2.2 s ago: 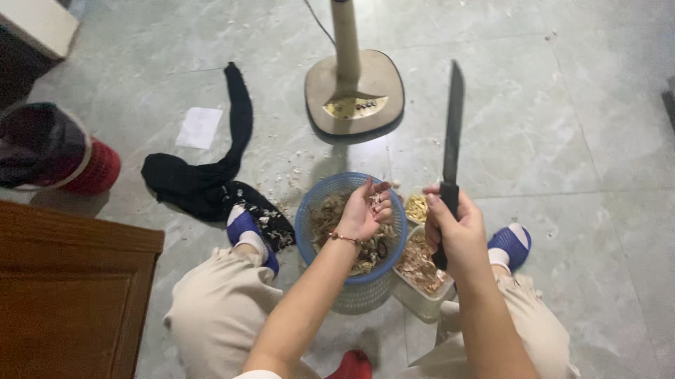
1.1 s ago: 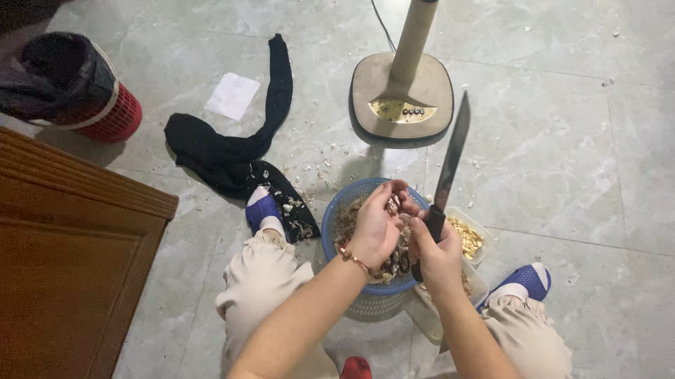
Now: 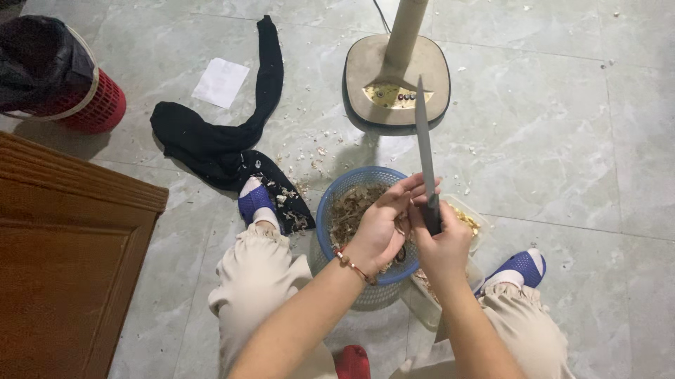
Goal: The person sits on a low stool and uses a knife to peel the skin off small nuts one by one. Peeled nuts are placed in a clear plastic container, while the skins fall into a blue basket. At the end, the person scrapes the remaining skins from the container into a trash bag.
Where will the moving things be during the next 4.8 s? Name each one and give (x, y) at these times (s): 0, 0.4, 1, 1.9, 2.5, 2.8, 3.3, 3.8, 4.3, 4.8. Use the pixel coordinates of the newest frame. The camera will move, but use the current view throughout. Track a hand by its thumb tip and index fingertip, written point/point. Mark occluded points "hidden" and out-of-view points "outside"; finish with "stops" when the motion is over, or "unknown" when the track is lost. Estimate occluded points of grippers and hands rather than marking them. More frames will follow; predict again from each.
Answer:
black-handled kitchen knife: (428, 174) (453, 173) (466, 173) (421, 189) (426, 189) (422, 189) (417, 196) (417, 196) (429, 199) (416, 184)
small garlic clove: (406, 215) (416, 205) (428, 198) (409, 195) (410, 198) (411, 199) (405, 201) (406, 203) (409, 210) (411, 181)
left hand: (409, 192)/(426, 177) (394, 191)/(411, 184) (424, 205)/(429, 190) (404, 200)/(405, 189) (406, 205)/(408, 196) (408, 203)/(406, 192) (401, 208)/(401, 200) (400, 210)/(401, 199) (393, 213)/(404, 205) (405, 187)/(409, 186)
right hand: (414, 208)/(419, 205) (424, 204)/(422, 202) (443, 203)/(431, 204) (444, 234)/(415, 201) (449, 233)/(416, 206) (446, 238)/(420, 196) (446, 240)/(414, 207) (445, 240)/(415, 211) (460, 240)/(418, 246) (425, 223)/(420, 189)

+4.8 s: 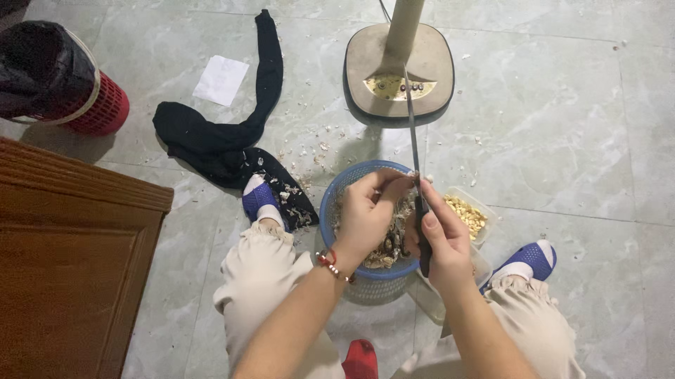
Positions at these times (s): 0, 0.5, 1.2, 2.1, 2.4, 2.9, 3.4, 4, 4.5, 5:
black-handled kitchen knife: (417, 177) (416, 177) (413, 191) (427, 176) (429, 173) (418, 176) (415, 176) (427, 185) (498, 214) (661, 256)
small garlic clove: (411, 175) (403, 179) (403, 177) (408, 182) (407, 181) (395, 171) (406, 179) (394, 186) (416, 217) hidden
left hand: (405, 181)/(410, 179) (396, 179)/(400, 184) (390, 176)/(394, 176) (399, 183)/(401, 183) (400, 178)/(406, 188) (392, 172)/(388, 173) (403, 188)/(408, 187) (391, 186)/(400, 191) (415, 218)/(415, 223) (475, 195)/(474, 213)
right hand: (427, 217)/(421, 182) (436, 212)/(409, 189) (418, 217)/(412, 181) (445, 209)/(420, 206) (449, 208)/(416, 206) (423, 212)/(420, 182) (428, 210)/(412, 180) (440, 197)/(420, 190) (513, 218)/(492, 208) outside/(634, 241)

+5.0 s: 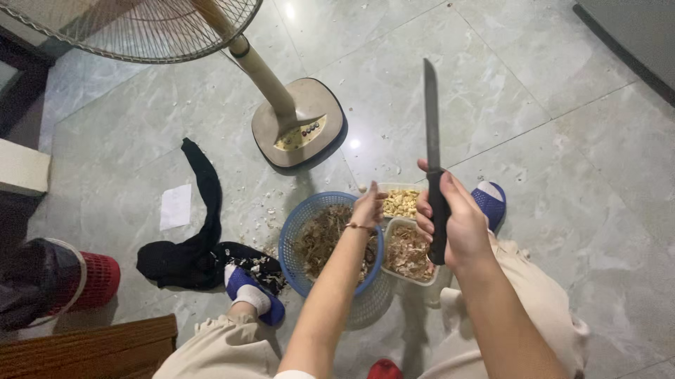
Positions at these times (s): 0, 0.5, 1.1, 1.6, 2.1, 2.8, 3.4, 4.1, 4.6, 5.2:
black-handled kitchen knife: (433, 163) (410, 173) (330, 204) (310, 219) (319, 202) (311, 212) (317, 203) (323, 196) (321, 194) (317, 199)
small garlic clove: hidden (363, 218) (317, 237) (309, 238) (303, 240) (311, 232) (305, 223) (314, 223) (313, 226) (307, 224)
left hand: (374, 181)/(388, 195) (335, 197)/(370, 181) (285, 219)/(319, 197) (277, 220)/(313, 199) (273, 223)/(306, 200) (280, 226)/(304, 204) (302, 227)/(305, 210) (314, 231)/(316, 225) (307, 229)/(316, 223) (298, 228)/(303, 223)
right hand: (447, 174)/(419, 162) (396, 209)/(394, 209) (334, 240)/(333, 233) (325, 252)/(323, 243) (329, 249)/(326, 243) (314, 243)/(318, 238) (316, 232)/(318, 232) (320, 227)/(324, 228) (321, 226)/(323, 230) (315, 227)/(321, 232)

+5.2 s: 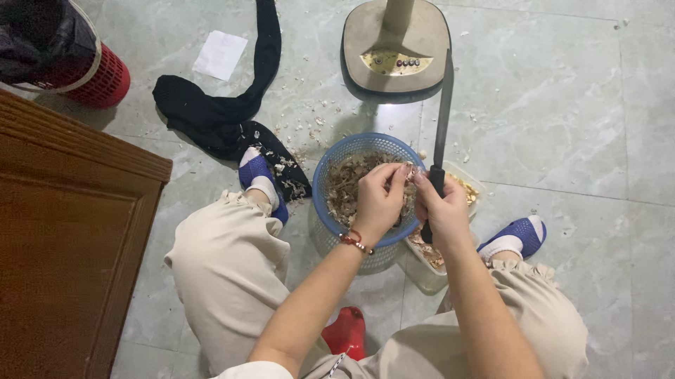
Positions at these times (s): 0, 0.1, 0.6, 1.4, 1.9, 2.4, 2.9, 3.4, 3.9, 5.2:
black-handled kitchen knife: (439, 151) (438, 151) (437, 149) (430, 154) (432, 152) (434, 151) (442, 152) (442, 153) (443, 149) (423, 161)
left hand: (404, 168)/(407, 166) (405, 170)/(408, 168) (404, 170)/(408, 171) (382, 161)/(383, 166) (401, 174)/(402, 168) (394, 169)/(398, 169) (395, 168)/(404, 169) (392, 172)/(405, 174) (415, 179)/(412, 177) (395, 163)/(397, 160)
right hand: (419, 177)/(418, 185) (416, 179)/(414, 182) (416, 181)/(414, 180) (416, 183)/(415, 185) (417, 179)/(415, 181) (418, 179)/(416, 182) (423, 179)/(420, 180) (431, 176)/(421, 183) (425, 186)/(422, 187) (434, 197)/(410, 166)

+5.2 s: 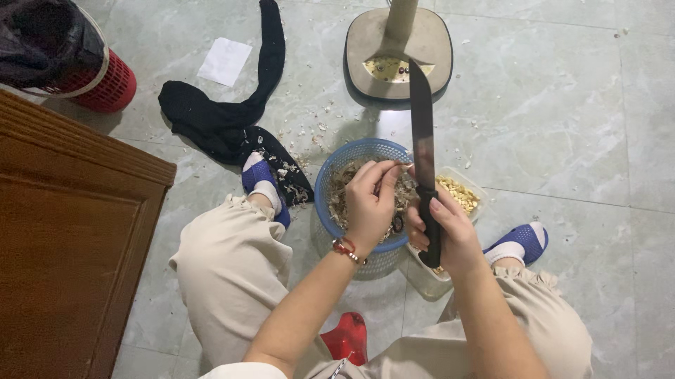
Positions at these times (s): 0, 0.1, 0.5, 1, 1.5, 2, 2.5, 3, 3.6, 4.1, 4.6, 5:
black-handled kitchen knife: (424, 166) (420, 166) (421, 167) (417, 167) (404, 163) (412, 165) (424, 172) (444, 169) (441, 169) (431, 171) (445, 165) (422, 177)
small garlic clove: (408, 167) (406, 168) (405, 167) (406, 168) (410, 165) (406, 168) (407, 183) (404, 179) stops
left hand: (396, 168)/(399, 165) (394, 168)/(398, 163) (397, 171)/(401, 163) (403, 171)/(408, 168) (398, 177)/(403, 169) (401, 175)/(401, 176) (400, 183)/(404, 194) (394, 180)/(398, 185) (392, 172)/(397, 197) (394, 177)/(404, 181) (399, 174)/(404, 188) (392, 171)/(398, 184)
right hand: (435, 201)/(411, 171) (447, 196)/(410, 172) (443, 201)/(417, 176) (433, 205)/(416, 173) (409, 205)/(418, 172) (423, 208)/(416, 175) (442, 201)/(421, 189) (466, 202)/(436, 206) (466, 206)/(433, 198) (451, 208)/(426, 188) (456, 193)/(438, 179) (434, 199)/(414, 183)

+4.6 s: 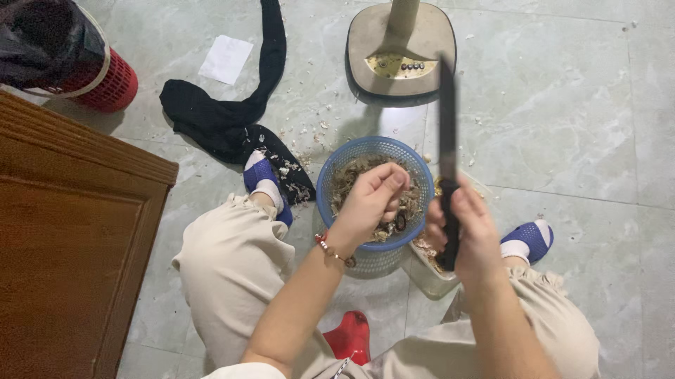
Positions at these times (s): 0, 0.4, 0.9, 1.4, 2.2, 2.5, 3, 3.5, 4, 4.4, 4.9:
black-handled kitchen knife: (448, 163) (424, 176) (420, 188) (392, 180) (404, 175) (424, 174) (437, 171) (433, 171) (417, 176) (385, 180) (416, 177)
small garlic clove: (406, 179) (406, 175) (403, 168) (406, 171) (408, 177) (409, 175) (414, 176) (413, 174) (373, 172) (385, 176) (402, 181)
left hand: (401, 172)/(406, 186) (394, 169)/(400, 183) (391, 166)/(403, 175) (397, 171)/(400, 187) (402, 182)/(412, 179) (402, 182)/(410, 178) (404, 177)/(414, 175) (403, 178)/(411, 176) (360, 149)/(394, 142) (366, 152)/(410, 143) (392, 164)/(419, 149)
right hand: (459, 192)/(440, 177) (436, 197)/(416, 182) (419, 218)/(422, 172) (412, 227)/(417, 179) (422, 224)/(421, 182) (440, 220)/(420, 188) (458, 210)/(426, 193) (455, 204)/(424, 187) (425, 203)/(416, 177) (401, 222)/(408, 177) (426, 207)/(416, 175)

